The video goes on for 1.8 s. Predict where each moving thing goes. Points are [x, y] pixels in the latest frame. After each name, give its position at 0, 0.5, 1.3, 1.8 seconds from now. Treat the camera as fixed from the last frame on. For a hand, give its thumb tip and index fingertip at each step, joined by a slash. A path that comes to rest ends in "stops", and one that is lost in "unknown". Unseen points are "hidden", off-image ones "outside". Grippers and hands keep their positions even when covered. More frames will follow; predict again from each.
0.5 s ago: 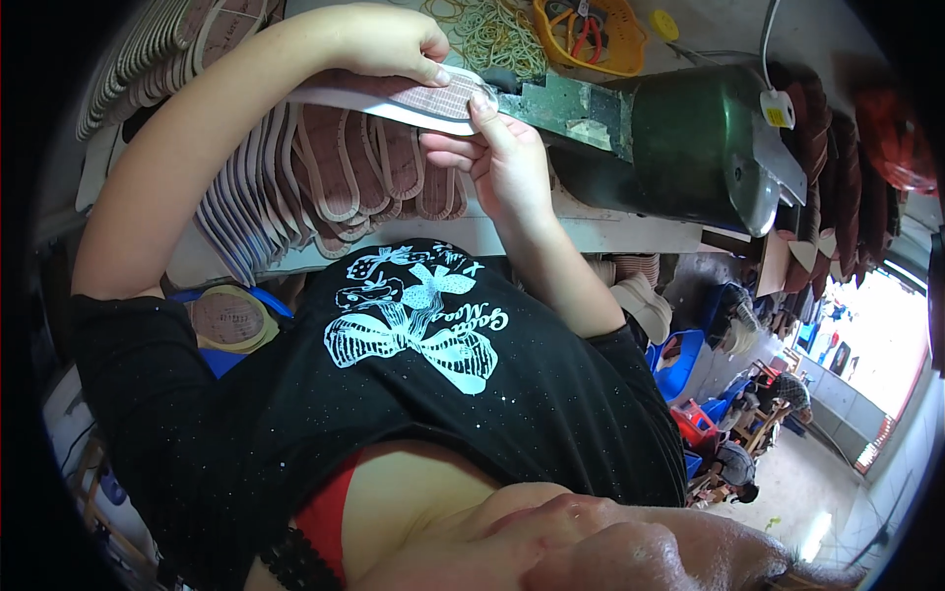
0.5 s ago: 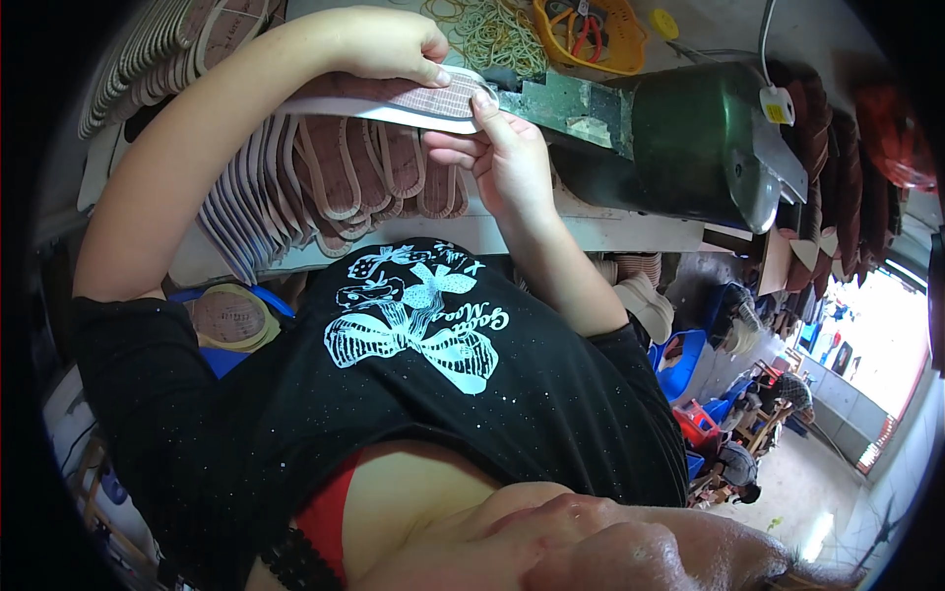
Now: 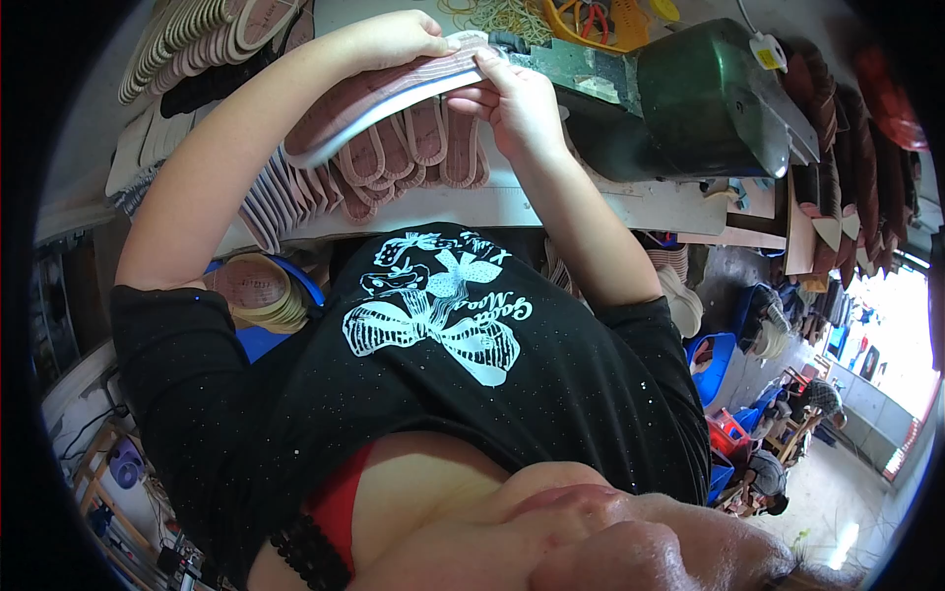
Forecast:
pink insole with white edging: [384, 95] [418, 132] [456, 75] [452, 62]
left hand: [455, 49]/[434, 63] [474, 54]/[453, 83] [472, 33]/[455, 35] [451, 36]/[422, 26]
right hand: [489, 50]/[463, 60] [485, 62]/[471, 73] [479, 75]/[464, 93] [458, 95]/[437, 109]

